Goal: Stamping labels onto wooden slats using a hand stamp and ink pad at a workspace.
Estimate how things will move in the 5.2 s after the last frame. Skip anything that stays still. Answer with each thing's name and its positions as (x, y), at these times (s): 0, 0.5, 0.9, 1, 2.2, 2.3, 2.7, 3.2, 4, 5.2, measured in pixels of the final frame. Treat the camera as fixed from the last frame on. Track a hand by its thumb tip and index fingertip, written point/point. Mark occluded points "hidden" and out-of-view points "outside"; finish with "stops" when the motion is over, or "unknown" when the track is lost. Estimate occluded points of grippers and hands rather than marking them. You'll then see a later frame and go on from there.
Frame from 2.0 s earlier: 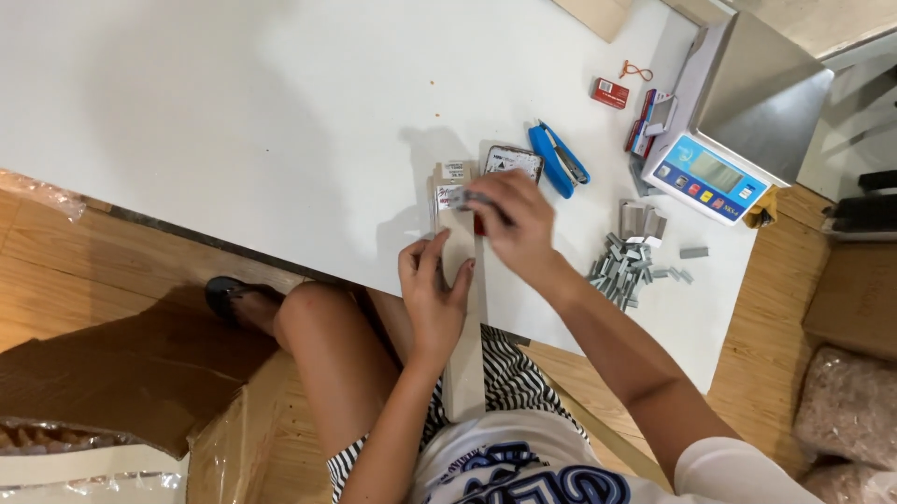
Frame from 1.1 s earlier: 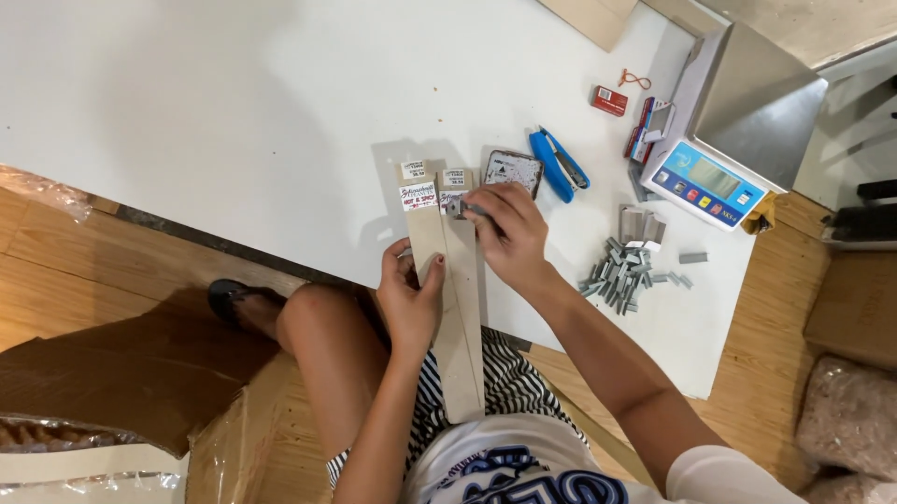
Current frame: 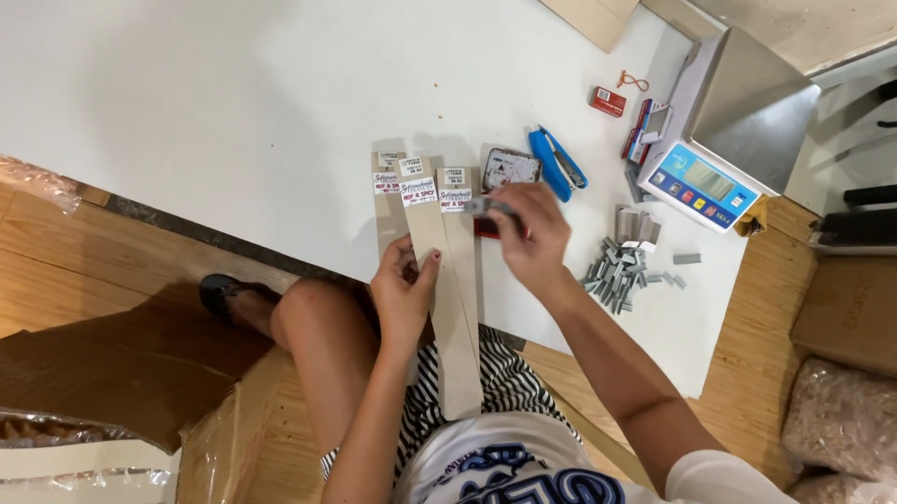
small grey hand stamp: (486, 207) (456, 205) (510, 215) (513, 213) (515, 212) (506, 212) (459, 210) (511, 220) (471, 206) (513, 196)
labelled beige slat: (439, 287) (421, 281) (392, 275) (392, 275) hidden hidden hidden hidden hidden hidden
labelled beige slat: (464, 287) (464, 287) (458, 292) (456, 292) (393, 267) (393, 267) hidden hidden hidden hidden
labelled beige slat: hidden hidden hidden hidden (451, 288) (440, 289) (423, 281) (392, 276) hidden hidden
labelled beige slat: hidden hidden hidden hidden hidden (461, 290) (461, 290) (457, 293) (400, 283) hidden
left hand: (436, 254)/(421, 238) (415, 252)/(396, 234) (461, 261)/(434, 234) (455, 260)/(431, 238) (445, 259)/(426, 238) (435, 258)/(415, 239) (419, 255)/(397, 234) (456, 267)/(434, 241) (403, 254)/(376, 226) (432, 258)/(407, 227)
right hand: (490, 205)/(492, 196) (463, 204)/(462, 196) (510, 211)/(510, 205) (510, 211)/(512, 203) (512, 211)/(512, 203) (508, 207)/(508, 199) (460, 211)/(456, 205) (512, 215)/(512, 208) (473, 204)/(477, 197) (515, 198)/(517, 192)

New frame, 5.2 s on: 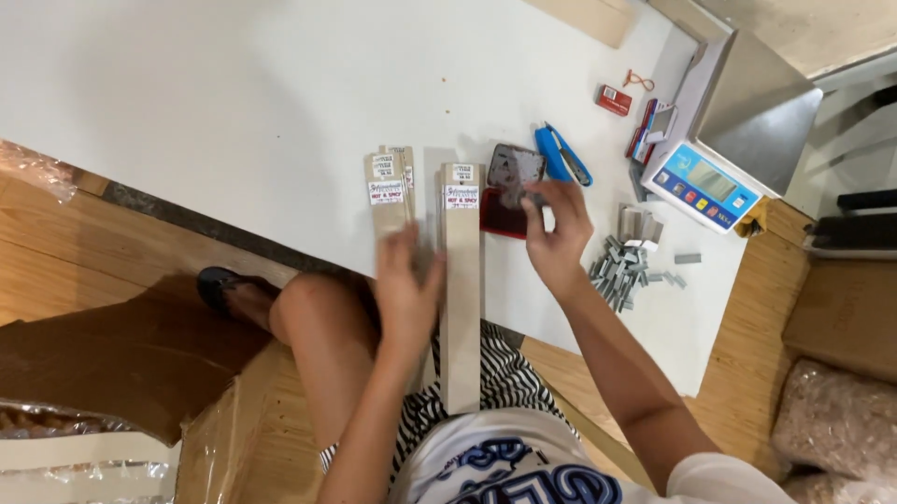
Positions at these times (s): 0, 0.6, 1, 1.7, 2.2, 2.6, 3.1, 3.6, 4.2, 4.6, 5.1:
small grey hand stamp: (524, 196) (473, 211) (509, 202) (473, 208) (521, 210) (483, 213) (521, 203) (484, 213) (520, 218) (475, 212) (518, 214)
labelled beige slat: (462, 287) (442, 286) (396, 273) (396, 273) hidden hidden hidden hidden hidden hidden hidden
labelled beige slat: hidden (465, 289) (465, 289) (440, 284) (397, 274) (397, 274) hidden hidden hidden hidden hidden
labelled beige slat: hidden hidden hidden (468, 287) (463, 292) (442, 285) (396, 276) (396, 276) hidden hidden hidden
labelled beige slat: hidden hidden hidden hidden hidden (466, 290) (466, 290) (441, 287) (399, 281) (399, 281) hidden
labelled beige slat: hidden hidden hidden hidden hidden hidden hidden (469, 290) (462, 292) (428, 284) (400, 281)
left hand: (440, 257)/(416, 225) (434, 256)/(420, 238) (428, 255)/(401, 228) (436, 257)/(416, 236) (470, 272)/(441, 237) (437, 258)/(417, 236) (457, 266)/(428, 236) (436, 260)/(416, 236) (460, 273)/(441, 244) (419, 266)/(402, 244) (460, 275)/(442, 248)
right hand: (526, 199)/(528, 192) (474, 209)/(473, 201) (511, 202)/(514, 192) (473, 209)/(471, 203) (521, 207)/(524, 201) (483, 207)/(481, 202) (521, 202)/(525, 196) (484, 210)/(484, 205) (521, 210)/(521, 206) (479, 213)/(478, 207) (520, 209)/(522, 204)

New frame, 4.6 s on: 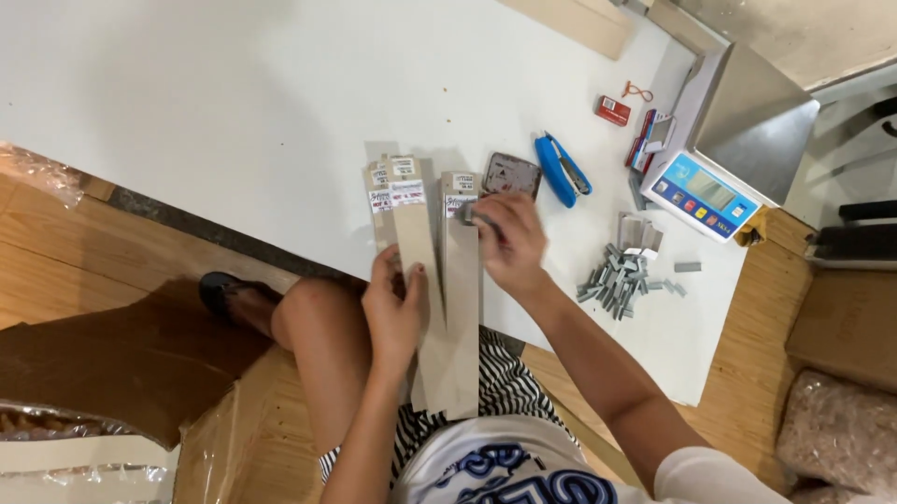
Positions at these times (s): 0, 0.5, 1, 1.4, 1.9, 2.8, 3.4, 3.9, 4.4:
small grey hand stamp: (472, 213) (516, 215) (487, 213) (494, 210) (509, 207) (484, 210) (471, 214) (511, 206) (462, 214)
labelled beige slat: (426, 284) (398, 281) hidden hidden hidden hidden hidden hidden hidden
labelled beige slat: (462, 294) (460, 292) (426, 285) (388, 280) (388, 280) (388, 280) (388, 280) (388, 280) hidden
labelled beige slat: hidden hidden (461, 291) (461, 291) (417, 283) (397, 285) hidden hidden hidden
labelled beige slat: hidden hidden hidden hidden (459, 292) (459, 292) (438, 290) (398, 283) hidden
labelled beige slat: hidden hidden hidden hidden hidden hidden (464, 292) (458, 292) (409, 284)
left hand: (417, 267)/(401, 244) (458, 276)/(440, 248) (407, 269)/(405, 258) (427, 272)/(403, 242) (412, 267)/(391, 244) (465, 274)/(445, 240) (437, 265)/(410, 242) (461, 273)/(433, 240) (401, 268)/(380, 234)
right hand: (476, 213)/(475, 208) (517, 210)/(520, 205) (490, 212)/(490, 206) (494, 208)/(495, 203) (508, 203)/(508, 198) (488, 208)/(488, 202) (475, 213)/(474, 210) (513, 198)/(513, 195) (464, 213)/(461, 208)

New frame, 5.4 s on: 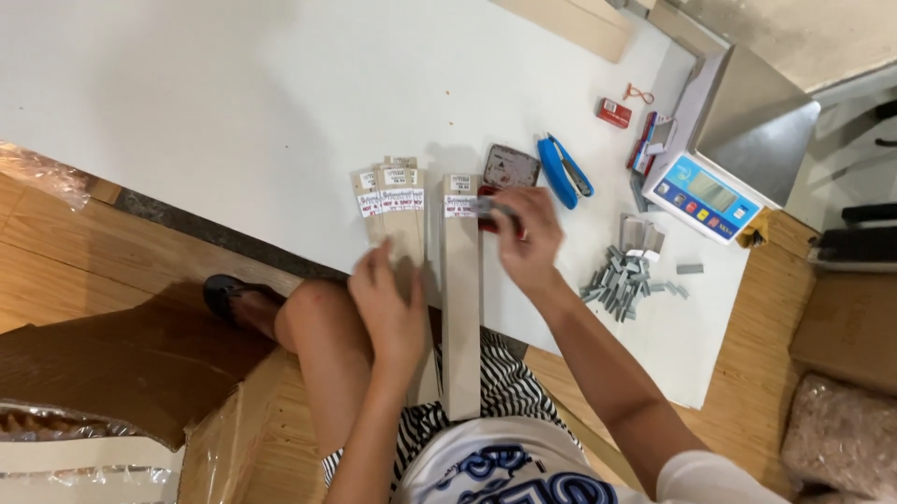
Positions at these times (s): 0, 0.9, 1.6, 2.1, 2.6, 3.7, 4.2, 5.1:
small grey hand stamp: (489, 207) (475, 208) (464, 210) (504, 200) (506, 201) (491, 210) (514, 207) (501, 205)
labelled beige slat: hidden (461, 293) (409, 282) (396, 279) hidden hidden hidden hidden
labelled beige slat: hidden hidden (461, 294) (422, 280) (399, 282) hidden hidden hidden
labelled beige slat: hidden hidden hidden (461, 293) (461, 293) (415, 282) (406, 285) hidden
labelled beige slat: hidden hidden hidden hidden hidden (461, 296) (459, 294) (375, 281)
left hand: (416, 267)/(389, 236) (437, 271)/(416, 237) (422, 269)/(397, 236) (422, 271)/(404, 246) (466, 281)/(438, 242) (404, 270)/(389, 243) (454, 281)/(436, 252) (455, 273)/(445, 239)
right hand: (494, 203)/(492, 197) (479, 206)/(477, 201) (469, 209)/(465, 205) (507, 198)/(506, 194) (507, 200)/(506, 197) (491, 204)/(492, 202) (510, 200)/(509, 198) (499, 203)/(503, 197)

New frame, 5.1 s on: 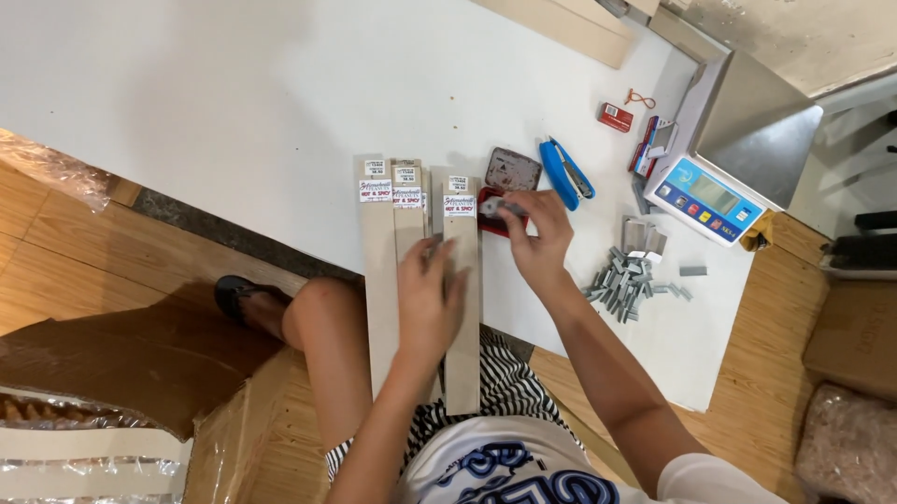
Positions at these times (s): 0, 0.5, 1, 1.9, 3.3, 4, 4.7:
small grey hand stamp: (502, 207) (462, 214) (505, 208) (499, 211) (507, 217) (502, 201) (476, 214)
labelled beige slat: hidden hidden (470, 293) (441, 292) hidden hidden hidden
left hand: (458, 274)/(448, 241) (469, 273)/(460, 241) (448, 268)/(430, 236) (427, 269)/(418, 248) (465, 278)/(442, 241) (468, 282)/(441, 242) (456, 270)/(430, 239)
right hand: (499, 205)/(504, 200) (460, 209)/(459, 206) (503, 205)/(506, 201) (497, 204)/(500, 202) (506, 207)/(507, 205) (499, 201)/(504, 199) (470, 208)/(471, 207)

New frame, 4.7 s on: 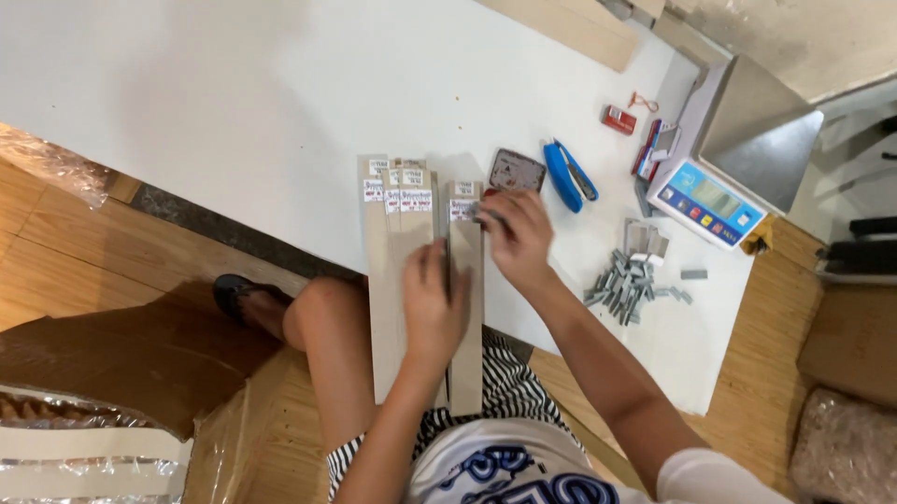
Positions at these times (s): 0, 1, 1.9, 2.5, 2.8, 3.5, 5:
small grey hand stamp: (485, 213) (498, 215) (523, 211) (514, 214) (499, 212) (513, 208) (482, 220)
labelled beige slat: hidden (468, 297) (468, 297) (468, 297) (468, 297) (465, 298) (411, 288)
stack of labelled beige slats: (404, 283) (404, 283) (394, 267) (340, 206) stops
left hand: (463, 269)/(438, 237) (453, 275)/(433, 243) (421, 278)/(419, 237) (480, 279)/(469, 250) (480, 279)/(468, 250) (475, 279)/(455, 246) (463, 272)/(442, 242)
right hand: (479, 207)/(480, 205) (494, 209)/(495, 206) (518, 205)/(520, 200) (509, 205)/(510, 203) (499, 208)/(501, 205) (510, 203)/(513, 202) (483, 211)/(484, 208)

